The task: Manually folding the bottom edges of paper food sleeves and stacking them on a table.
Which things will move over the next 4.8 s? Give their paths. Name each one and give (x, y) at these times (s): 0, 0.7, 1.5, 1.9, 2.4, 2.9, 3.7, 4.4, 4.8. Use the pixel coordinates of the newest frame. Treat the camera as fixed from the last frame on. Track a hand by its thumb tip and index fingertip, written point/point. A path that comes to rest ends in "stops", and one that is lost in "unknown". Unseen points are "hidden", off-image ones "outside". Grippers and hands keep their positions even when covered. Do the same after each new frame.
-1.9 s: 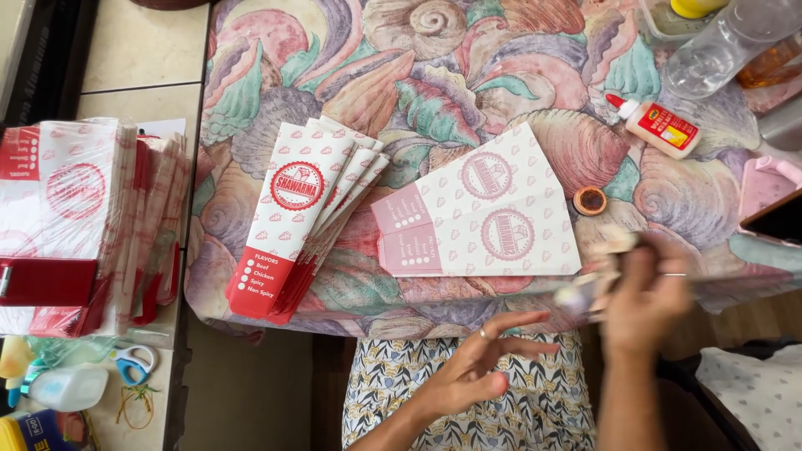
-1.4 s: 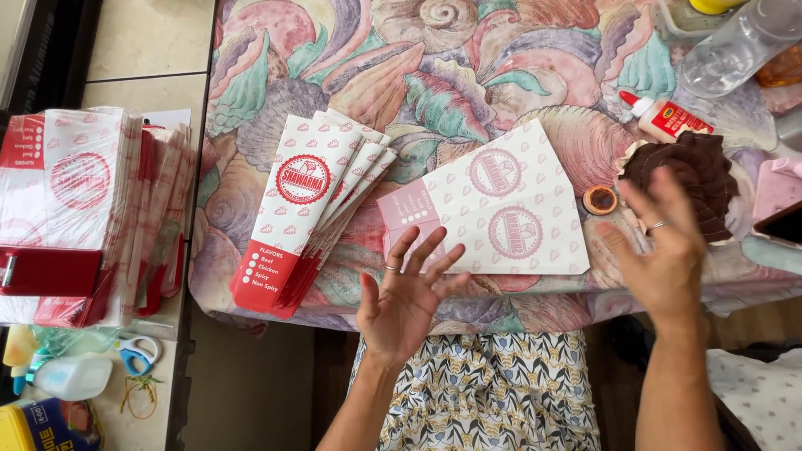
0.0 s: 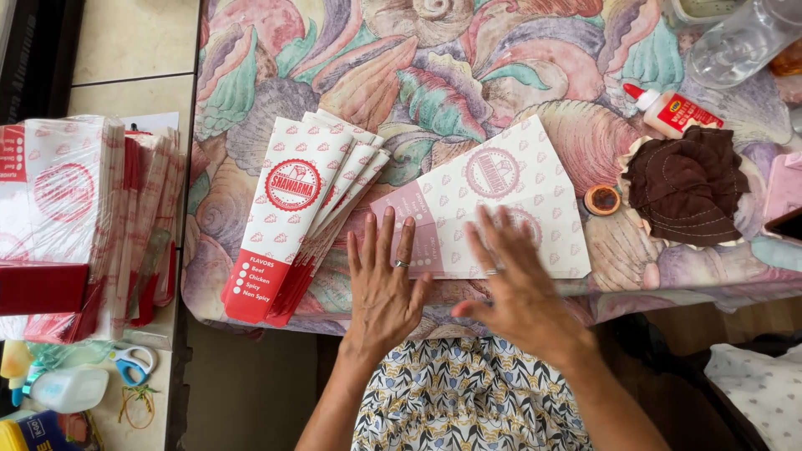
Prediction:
left hand: (430, 273)/(409, 219) (424, 274)/(406, 224) (424, 269)/(405, 222) (424, 270)/(400, 226) (398, 287)/(355, 219) (400, 284)/(383, 221) (408, 279)/(396, 251) stops
right hand: (458, 313)/(467, 223) (525, 285)/(584, 220) (478, 198)/(489, 152) (529, 263)/(571, 211) (557, 290)/(580, 253) (560, 281)/(577, 256) (490, 277)/(491, 272) (485, 275)/(487, 270) (485, 272)/(489, 271)

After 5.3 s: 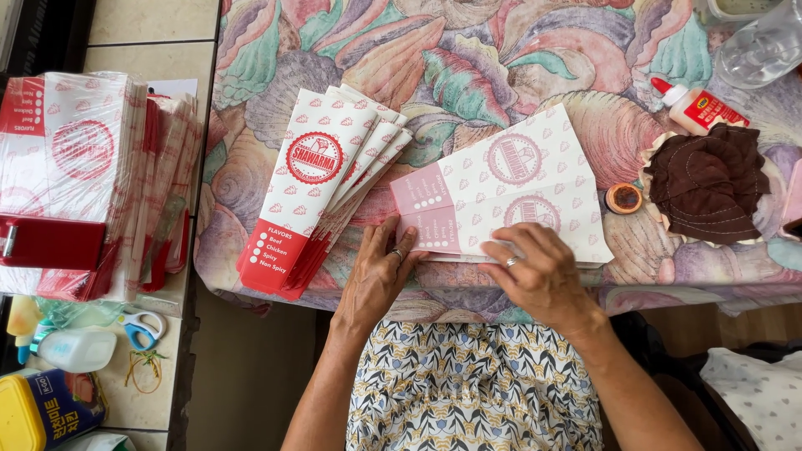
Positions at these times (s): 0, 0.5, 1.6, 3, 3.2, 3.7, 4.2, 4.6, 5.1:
left hand: (424, 252)/(414, 227) (423, 259)/(407, 222) (420, 244)/(411, 247) (421, 279)/(438, 243) (425, 277)/(444, 249) (472, 299)/(476, 254) (473, 303)/(477, 250) (474, 318)/(490, 253) (466, 310)/(499, 251)
right hand: (485, 260)/(485, 248) (459, 254)/(465, 255) (466, 245)/(471, 247) (604, 195)/(612, 188) (503, 256)/(506, 248) (506, 249)/(508, 248) (501, 255)/(505, 255) (531, 253)/(532, 256) (528, 250)/(530, 253)

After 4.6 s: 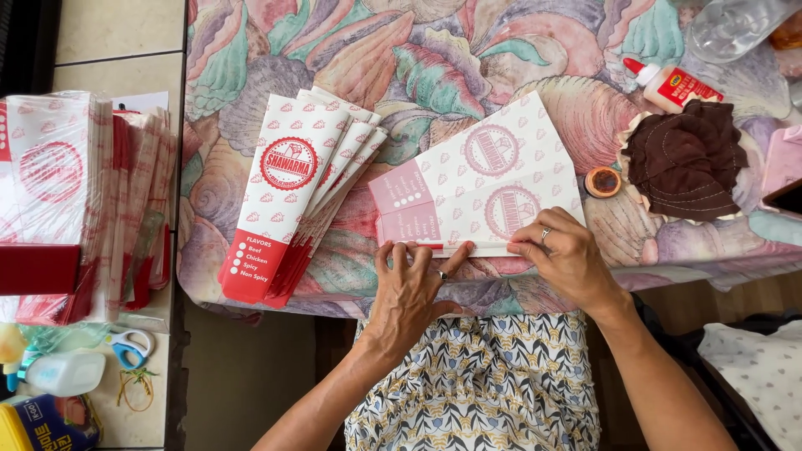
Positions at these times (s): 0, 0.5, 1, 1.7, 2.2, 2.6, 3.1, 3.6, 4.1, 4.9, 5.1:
small orange bottle cap: (603, 182) (603, 182) (603, 182) (603, 182) (603, 182) (603, 182) (603, 181) hidden hidden (448, 251) (474, 248)
left hand: (459, 311)/(469, 246) (450, 303)/(477, 243) (435, 298)/(474, 243) (441, 303)/(471, 247) (443, 304)/(471, 246) (449, 302)/(473, 241) (454, 298)/(475, 242) (453, 297)/(473, 245) (449, 294)/(472, 247) (455, 282)/(429, 240) (453, 282)/(429, 234)
right hand: (510, 242)/(511, 245) (507, 239)/(509, 242) (529, 241)/(531, 240) (544, 236)/(550, 238) (552, 239)/(554, 238) (571, 238)/(574, 228) (584, 202)/(601, 186) (515, 256)/(515, 245) (528, 253)/(531, 242) (438, 262)/(442, 238) (467, 265)/(478, 231)

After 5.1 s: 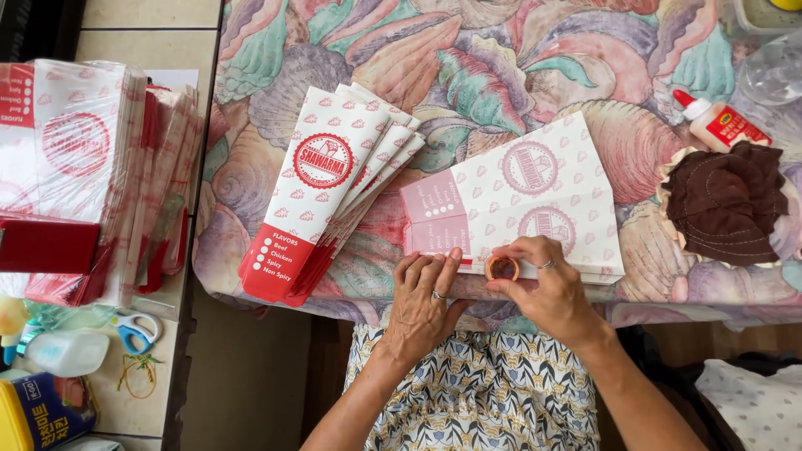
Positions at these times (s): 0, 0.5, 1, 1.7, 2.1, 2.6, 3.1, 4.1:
small orange bottle cap: (503, 268) (454, 257) (424, 250) (384, 240) (381, 242) stops
left hand: (475, 299)/(460, 250) (481, 300)/(466, 252) (428, 258)/(418, 247) (397, 244)/(390, 235) (405, 265)/(420, 260) (470, 293)/(486, 274) (467, 296)/(487, 274) (498, 269)/(478, 237)
right hand: (493, 284)/(510, 251) (501, 283)/(504, 265) (500, 278)/(498, 268) (496, 278)/(500, 267) (500, 267)/(505, 268) (500, 266)/(503, 265) (498, 262)/(500, 261) (511, 129)/(510, 121)

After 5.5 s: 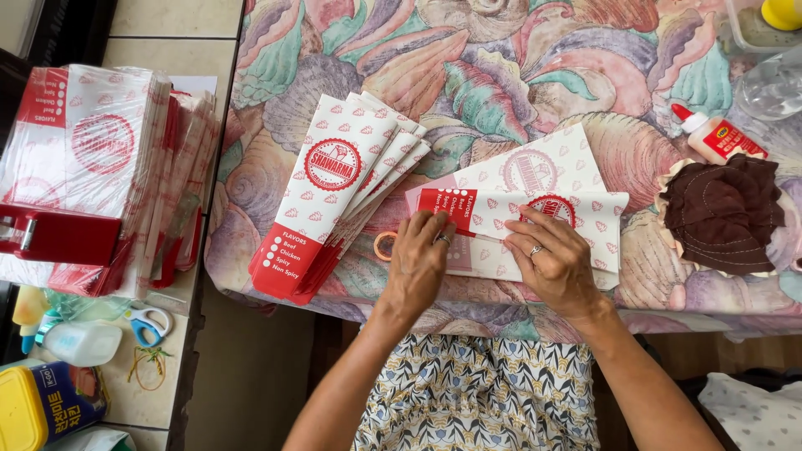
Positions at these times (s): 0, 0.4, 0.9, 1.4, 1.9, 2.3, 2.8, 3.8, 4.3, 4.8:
left hand: (447, 234)/(452, 229) (441, 243)/(452, 239) (451, 236)/(460, 235) (443, 236)/(444, 246) (458, 251)/(453, 242) (441, 246)/(440, 247) (445, 248)/(451, 251) (445, 245)/(446, 247) (440, 245)/(437, 253) (458, 252)/(473, 248)
right hand: (504, 241)/(507, 241) (505, 244)/(506, 244) (513, 239)/(514, 242) (522, 244)/(523, 244) (526, 247)/(526, 245) (519, 247)/(523, 247) (568, 268)/(561, 265) (576, 265)/(576, 265) (582, 275)/(581, 268) (583, 269)/(569, 262)

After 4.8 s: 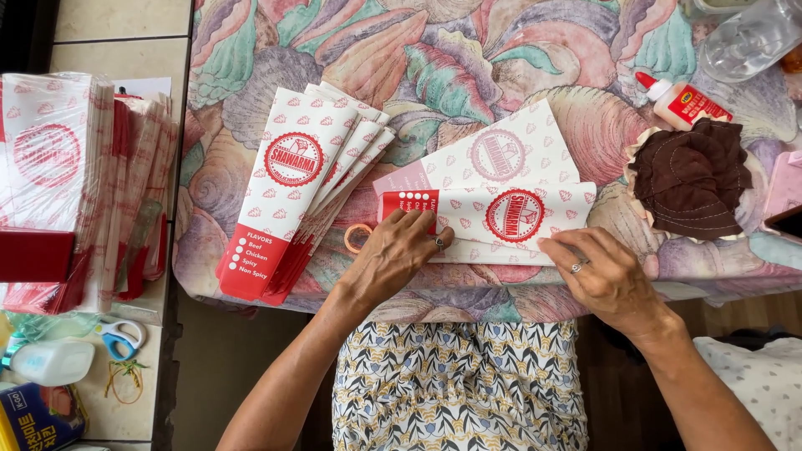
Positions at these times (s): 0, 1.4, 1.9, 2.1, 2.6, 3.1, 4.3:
small orange bottle cap: (358, 238) hidden hidden hidden (554, 188) hidden hidden
left hand: (431, 240)/(446, 235) (470, 233)/(457, 190) (470, 293)/(481, 238) (468, 287)/(484, 240) (474, 295)/(482, 235) (461, 283)/(485, 240) (474, 303)/(483, 234)
right hand: (556, 248)/(541, 242) (354, 249)/(351, 242) (448, 213)/(442, 203) (399, 208)/(392, 196) (555, 204)/(553, 185) (380, 212)/(372, 203) (608, 190)/(612, 172)

